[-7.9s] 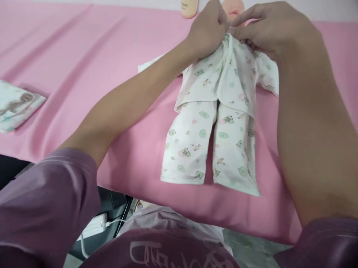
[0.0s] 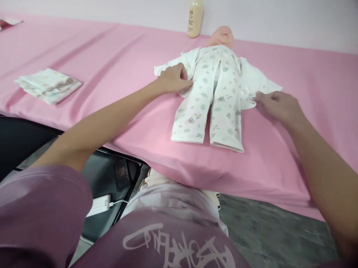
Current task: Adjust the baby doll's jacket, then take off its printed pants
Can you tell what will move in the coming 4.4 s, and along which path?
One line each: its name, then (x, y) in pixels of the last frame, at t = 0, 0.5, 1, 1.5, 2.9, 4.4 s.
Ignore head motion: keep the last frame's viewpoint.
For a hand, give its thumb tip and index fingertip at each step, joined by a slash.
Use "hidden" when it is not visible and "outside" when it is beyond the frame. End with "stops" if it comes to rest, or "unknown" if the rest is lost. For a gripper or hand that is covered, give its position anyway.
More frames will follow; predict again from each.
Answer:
right hand: (257, 95)/(261, 104) (267, 99)/(267, 102) (273, 96)/(276, 101) (274, 102)/(287, 99) (249, 63)/(252, 73) (276, 96)/(274, 92)

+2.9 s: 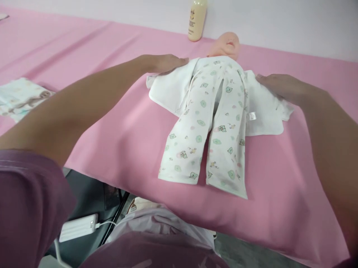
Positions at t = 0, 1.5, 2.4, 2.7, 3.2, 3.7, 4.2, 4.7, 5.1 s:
left hand: (190, 58)/(184, 70) (154, 85)/(151, 75) (154, 89)/(151, 75) (154, 88)/(150, 82) (155, 90)/(150, 85) (153, 85)/(148, 82) (149, 84)/(147, 87) (151, 83)/(145, 89) (150, 85)/(146, 93)
right hand: (256, 77)/(259, 87) (286, 120)/(283, 112) (291, 121)/(285, 113) (291, 122)/(283, 116) (290, 123)/(282, 116) (290, 122)/(283, 116) (292, 122)/(283, 117) (290, 123)/(284, 117) (294, 123)/(285, 118)

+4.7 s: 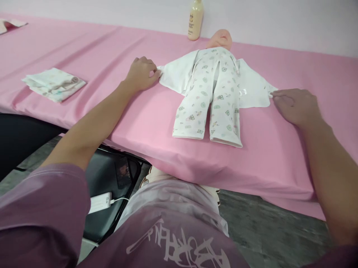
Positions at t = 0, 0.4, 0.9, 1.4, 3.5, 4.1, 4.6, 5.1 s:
left hand: (163, 69)/(156, 77) (162, 71)/(156, 80) (160, 73)/(159, 74) (161, 68)/(161, 69) (153, 59)/(146, 73) (155, 81)/(147, 80) (129, 166)/(121, 171) (122, 166)/(112, 169)

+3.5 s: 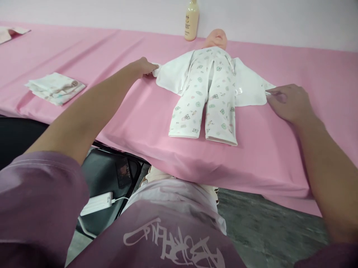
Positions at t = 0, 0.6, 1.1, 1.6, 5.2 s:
left hand: (150, 61)/(144, 75) (150, 83)/(142, 81) (129, 166)/(121, 171) (122, 166)/(113, 169) unknown
right hand: (267, 96)/(265, 92) (266, 96)/(265, 92) (267, 96)/(264, 93) (271, 95)/(269, 91) (273, 93)/(271, 88)

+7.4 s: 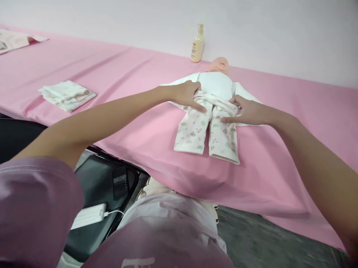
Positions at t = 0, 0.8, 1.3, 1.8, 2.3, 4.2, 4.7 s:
white printed baby pants: (209, 124) (208, 132) (208, 134) (208, 137) (208, 141) (215, 184) (223, 159)
left hand: (203, 111)/(197, 96) (200, 129)/(196, 111) (199, 137)/(199, 117) (200, 141)/(200, 126) (196, 151)/(194, 138) (204, 186)/(216, 166) unknown
right hand: (220, 124)/(227, 105) (215, 135)/(223, 116) (211, 141)/(223, 128) (215, 152)/(225, 140) (212, 149)/(220, 143) (245, 182)/(253, 181) unknown

